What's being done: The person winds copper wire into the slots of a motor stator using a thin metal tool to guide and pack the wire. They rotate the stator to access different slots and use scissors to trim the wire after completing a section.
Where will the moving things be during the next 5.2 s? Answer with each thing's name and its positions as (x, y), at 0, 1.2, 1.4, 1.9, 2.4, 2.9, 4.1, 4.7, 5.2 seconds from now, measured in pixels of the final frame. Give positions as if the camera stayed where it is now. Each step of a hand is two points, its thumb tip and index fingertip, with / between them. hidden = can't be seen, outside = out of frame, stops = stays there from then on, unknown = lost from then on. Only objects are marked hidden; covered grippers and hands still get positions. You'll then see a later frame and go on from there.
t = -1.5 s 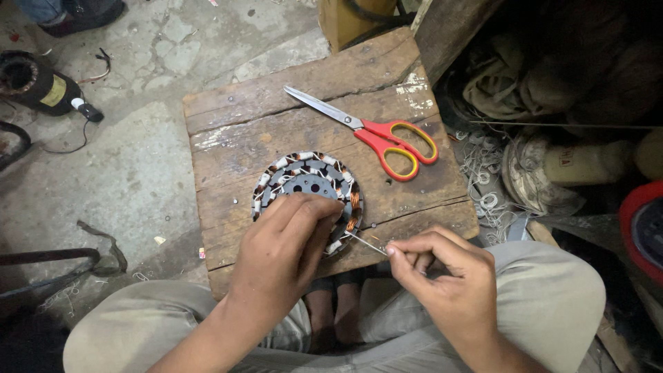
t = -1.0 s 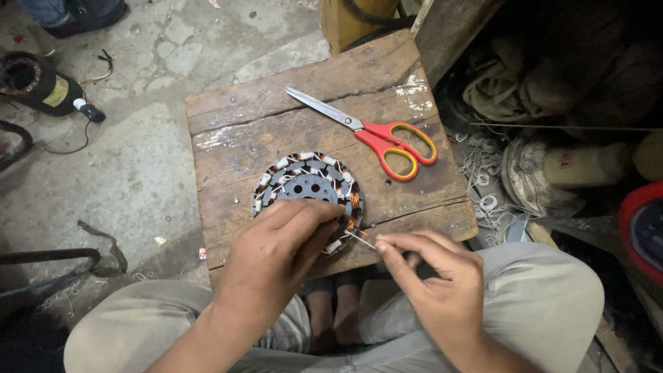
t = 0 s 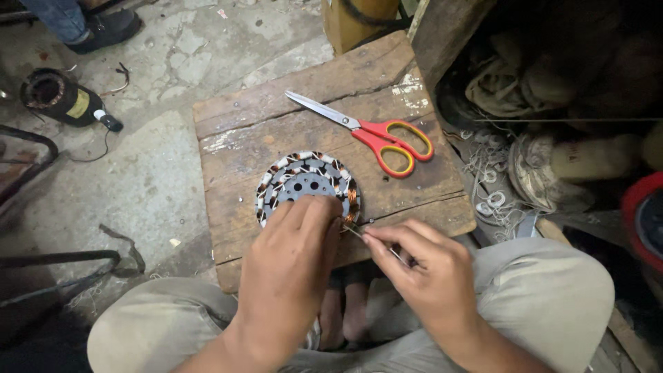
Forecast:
white binding string: (356, 233) (350, 242) (357, 249) (367, 246) (373, 244) (376, 245) (372, 251) (366, 259) (364, 254)
left hand: (332, 236)/(333, 219) (399, 361)/(388, 338) (359, 345)/(339, 326) (312, 217)/(293, 219) (307, 228)/(291, 214) (321, 220)/(321, 207) (325, 223)/(330, 207) (325, 227)/(334, 197) (320, 227)/(321, 211)
right hand: (371, 243)/(371, 229) (376, 310)/(363, 287) (395, 347)/(391, 319) (394, 251)/(391, 238) (408, 241)/(410, 232) (405, 256)/(415, 257) (398, 258)/(405, 260) (386, 266)/(386, 261) (386, 256)/(383, 229)

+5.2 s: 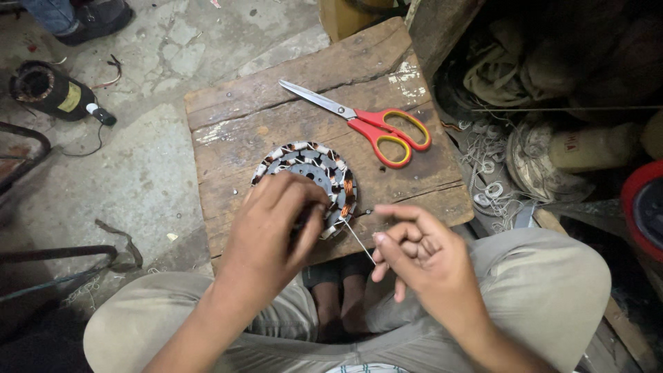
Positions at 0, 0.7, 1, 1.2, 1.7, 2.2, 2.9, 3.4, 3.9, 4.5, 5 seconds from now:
white binding string: (360, 242) (340, 229) (355, 228) (363, 233) (370, 238) (375, 245) (363, 242) (359, 244) (360, 243) (370, 236) (364, 234)
left hand: (315, 215)/(316, 199) (265, 287)/(273, 293) (310, 216)/(309, 207) (308, 221)/(303, 203) (326, 210)/(325, 193) (364, 250)/(342, 241) (322, 200)/(305, 200) (327, 207)/(315, 204) (325, 207)/(315, 202) (327, 208)/(314, 203) (321, 209)/(322, 197)
right hand: (382, 244)/(379, 218) (349, 289)/(347, 257) (381, 243)/(381, 233) (408, 234)/(411, 228) (415, 246)/(411, 238) (405, 257)/(404, 248) (404, 256)/(411, 262) (394, 259)/(400, 268) (397, 253)/(393, 254) (413, 227)/(409, 227) (401, 232)/(395, 222)

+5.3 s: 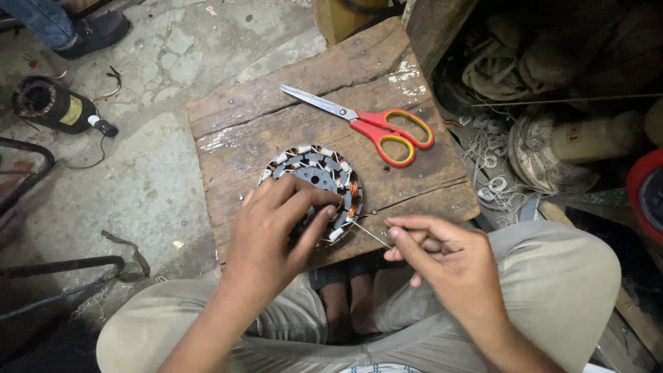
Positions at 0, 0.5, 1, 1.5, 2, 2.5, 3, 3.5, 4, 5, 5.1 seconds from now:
round motor stator with copper windings: (310, 196) (306, 196) (309, 195) (312, 196) (319, 195) (277, 178) (291, 187) (308, 193) (312, 193) stops
white binding string: (373, 236) (363, 229) (368, 237) (356, 230) (366, 236) (311, 212) (319, 227) (356, 236) (374, 234) (368, 241) (366, 241)
left hand: (329, 214)/(331, 201) (328, 215)/(328, 203) (327, 213)/(327, 204) (356, 262)/(328, 160) (346, 243)/(310, 142) (294, 222)/(242, 116) (317, 237)/(258, 126) (340, 243)/(288, 133) (342, 241)/(294, 136) (344, 243)/(300, 138) (343, 242)/(301, 139)
right hand: (400, 239)/(391, 223) (381, 237)/(370, 211) (365, 228)/(371, 216) (364, 230)/(367, 216) (385, 240)/(385, 228) (345, 216)/(352, 205) (337, 215)/(342, 203) (375, 233)/(377, 218) (393, 240)/(398, 235) (386, 250)/(390, 243) (385, 247)/(388, 240)

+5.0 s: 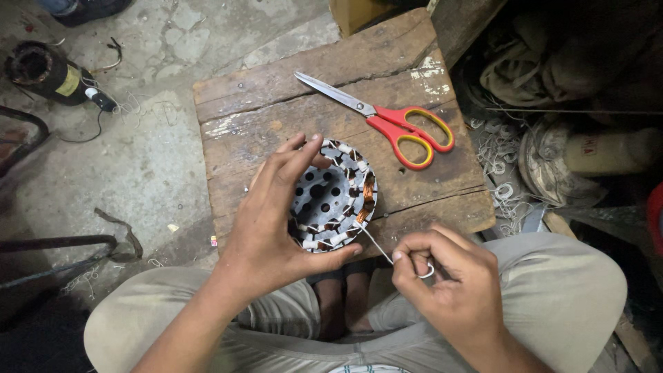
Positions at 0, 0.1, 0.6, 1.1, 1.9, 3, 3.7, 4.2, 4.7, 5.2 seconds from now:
white binding string: (378, 246) (377, 246) (382, 245) (379, 244) (375, 238) (366, 244) (375, 258) (372, 246) (369, 249) (363, 244)
left hand: (355, 249)/(318, 134) (354, 248)/(319, 135) (353, 250)/(320, 137) (353, 251)/(319, 137) (351, 254)/(308, 129) (349, 253)/(305, 130) (349, 253)/(314, 137) (348, 253)/(318, 140) (348, 252)/(322, 144) (333, 235)/(331, 212)
right hand: (397, 257)/(402, 250) (397, 253)/(400, 247) (406, 244)/(409, 236) (400, 249)/(405, 240) (393, 245)/(406, 236) (378, 240)/(384, 231) (374, 241)/(377, 228) (379, 241)/(382, 229) (370, 239)/(381, 228) (367, 238)/(381, 226)

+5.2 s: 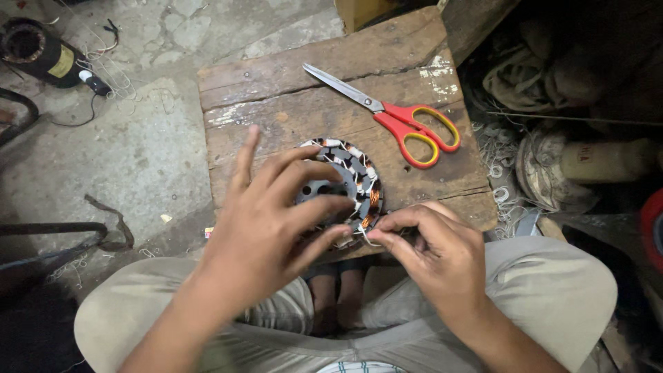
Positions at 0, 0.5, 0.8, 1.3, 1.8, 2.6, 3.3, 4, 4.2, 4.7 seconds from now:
white binding string: (370, 241) (365, 250) (370, 248) (380, 244) hidden hidden (380, 228) (376, 236) (383, 229) (393, 230)
left hand: (343, 231)/(343, 208) (313, 214)/(325, 185) (284, 237)/(291, 237) (358, 234)/(359, 230) (351, 225)/(350, 211) (345, 252)/(351, 231) (357, 264)/(353, 275) (339, 249)/(336, 238) (352, 264)/(351, 277) (359, 289)/(356, 297)
right hand: (374, 235)/(389, 224) (383, 243)/(386, 223) (394, 237)/(395, 213) (408, 259)/(406, 248) (386, 236)/(394, 201) (371, 238)/(385, 236) (376, 273)/(388, 261) (395, 259)/(404, 266) (382, 272)/(392, 266) (367, 287)/(378, 273)

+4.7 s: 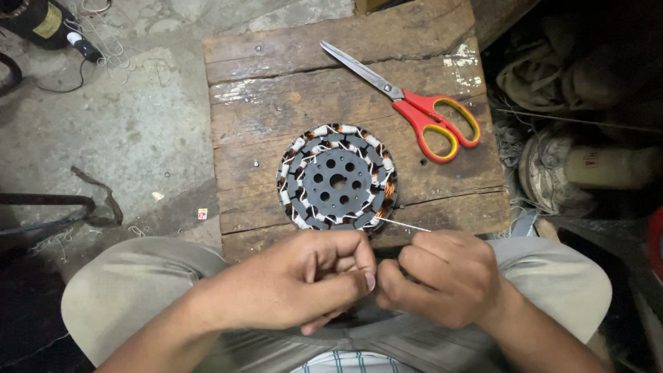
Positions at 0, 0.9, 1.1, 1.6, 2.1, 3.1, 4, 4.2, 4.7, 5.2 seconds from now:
white binding string: (405, 225) (385, 247) (400, 244) (405, 243) (388, 253) (395, 245) (422, 262) (414, 252) (391, 242) (387, 237)
left hand: (369, 285)/(365, 294) (354, 260)/(342, 263) (370, 285)/(355, 306) (365, 299)/(336, 312) (363, 279)/(349, 292) (383, 293)/(365, 288) (360, 261)/(385, 234) (359, 270)/(384, 238) unknown
right hand: (374, 283)/(388, 269) (404, 300)/(412, 297) (371, 326)/(389, 312) (369, 307)/(382, 300) (430, 271)/(430, 284) (397, 299)/(406, 288) (500, 250)/(482, 248) (439, 247)/(438, 231) (405, 245)/(412, 231) (399, 240)/(409, 237)

